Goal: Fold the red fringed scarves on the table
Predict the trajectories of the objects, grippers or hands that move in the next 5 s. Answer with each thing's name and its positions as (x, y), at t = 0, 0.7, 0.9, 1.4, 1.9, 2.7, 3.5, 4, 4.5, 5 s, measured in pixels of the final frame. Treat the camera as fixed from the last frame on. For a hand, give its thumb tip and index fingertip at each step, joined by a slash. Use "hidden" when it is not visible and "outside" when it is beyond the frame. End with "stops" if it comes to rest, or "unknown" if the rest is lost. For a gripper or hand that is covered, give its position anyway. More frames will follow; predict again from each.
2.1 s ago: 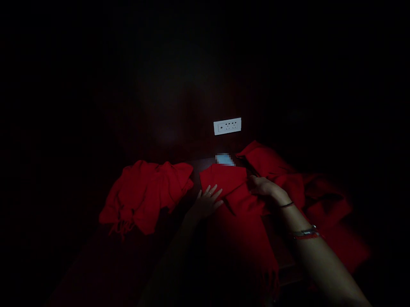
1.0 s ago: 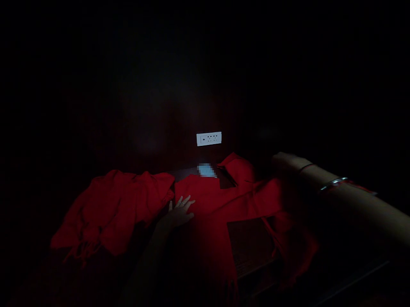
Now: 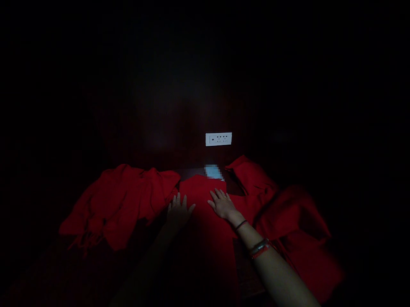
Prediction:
left hand: (194, 205)/(186, 196) (200, 208)/(195, 198) (200, 207)/(195, 196) (204, 209)/(199, 197) (205, 212)/(201, 199) (200, 209)/(202, 198) stops
right hand: (208, 200)/(211, 192) (223, 195)/(223, 191) (229, 192)/(225, 189) (229, 191)/(228, 190) (228, 191)/(227, 184) unknown

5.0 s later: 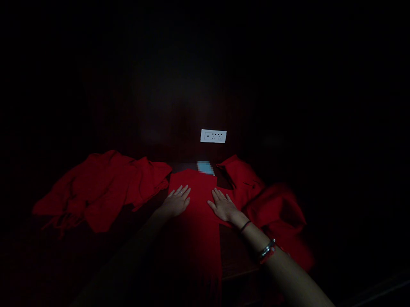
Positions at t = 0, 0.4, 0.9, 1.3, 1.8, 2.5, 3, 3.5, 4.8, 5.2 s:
left hand: (189, 199)/(190, 190) (191, 199)/(192, 189) (192, 200)/(192, 190) (191, 201)/(191, 190) (189, 199)/(190, 190) (183, 194)/(180, 185) (184, 195)/(183, 186) (181, 192)/(182, 185) (192, 188)/(190, 180) (192, 191)/(191, 183)
right hand: (209, 200)/(213, 191) (207, 203)/(212, 191) (225, 208)/(228, 197) (208, 201)/(213, 192) (192, 206)/(202, 194) (186, 193)/(192, 184) (205, 193)/(210, 185) (195, 193)/(198, 185) (254, 200)/(249, 192) (213, 196)/(214, 184)

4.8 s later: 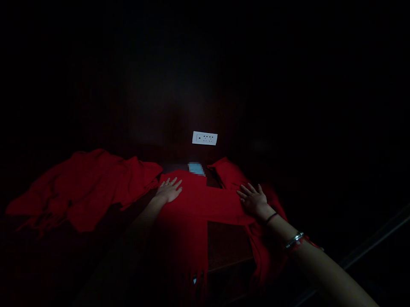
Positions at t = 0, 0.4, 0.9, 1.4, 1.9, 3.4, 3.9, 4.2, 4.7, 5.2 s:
left hand: (182, 189)/(181, 181) (182, 190)/(182, 183) (174, 195)/(172, 187) (163, 196)/(157, 194) (165, 197)/(162, 194) (175, 201)/(180, 197) (176, 200)/(179, 195) (179, 203)/(178, 193) (183, 206)/(180, 193) (183, 200)/(180, 188)
right hand: (241, 199)/(237, 192) (202, 195)/(204, 184) (194, 203)/(195, 193) (204, 198)/(205, 194) (204, 190)/(205, 188) (199, 189)/(204, 184) unknown

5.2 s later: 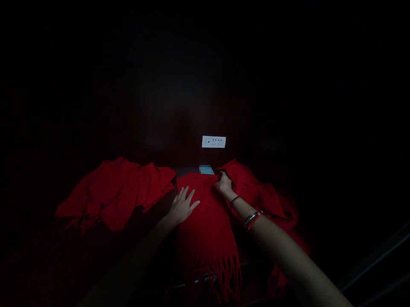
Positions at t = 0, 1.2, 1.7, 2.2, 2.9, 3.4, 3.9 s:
red fringed scarf: (205, 213) (268, 181) (283, 178) (303, 178) (188, 163) (189, 209) (195, 211)
left hand: (198, 202)/(194, 191) (231, 175)/(231, 170) (263, 204)/(258, 191) (269, 207)/(269, 201) (124, 118)/(131, 120) (141, 237)/(152, 213) (148, 237)/(170, 233)
right hand: (217, 183)/(221, 170) (277, 145)/(276, 133) (302, 129)/(303, 116) (319, 123)/(318, 113) (231, 150)/(233, 140) (222, 203)/(222, 190) (219, 191)/(226, 180)

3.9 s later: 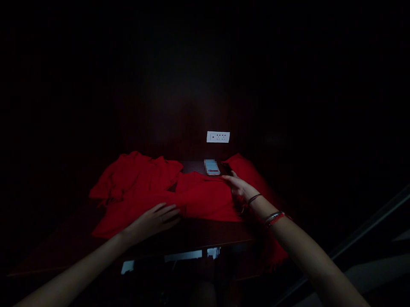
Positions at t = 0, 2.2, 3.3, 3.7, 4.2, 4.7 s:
red fringed scarf: (199, 198) (205, 197) (212, 199) (213, 203) (207, 201) (206, 195)
right hand: (221, 182)/(228, 173) (218, 205)/(216, 196) (247, 210)/(242, 190) (242, 218)/(237, 205) (215, 204)/(212, 197) (217, 185)/(218, 178)

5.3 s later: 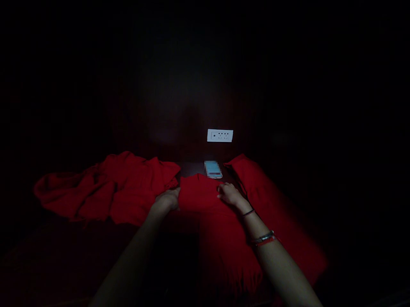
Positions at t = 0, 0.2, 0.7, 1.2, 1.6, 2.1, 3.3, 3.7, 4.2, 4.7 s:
red fringed scarf: (202, 203) (202, 202) (207, 203) (210, 205) (210, 206) (211, 206) (213, 206) (215, 207) stops
left hand: (177, 210)/(181, 188) (169, 199)/(175, 186) (190, 197)/(185, 189) unknown
right hand: (219, 197)/(218, 192) (221, 192)/(220, 191) (219, 198)/(220, 190) (213, 213)/(213, 202) (228, 198)/(224, 198) (231, 193)/(231, 191) (231, 226)/(230, 225) (241, 219)/(239, 222) (240, 214)/(235, 207) (238, 201)/(234, 199)

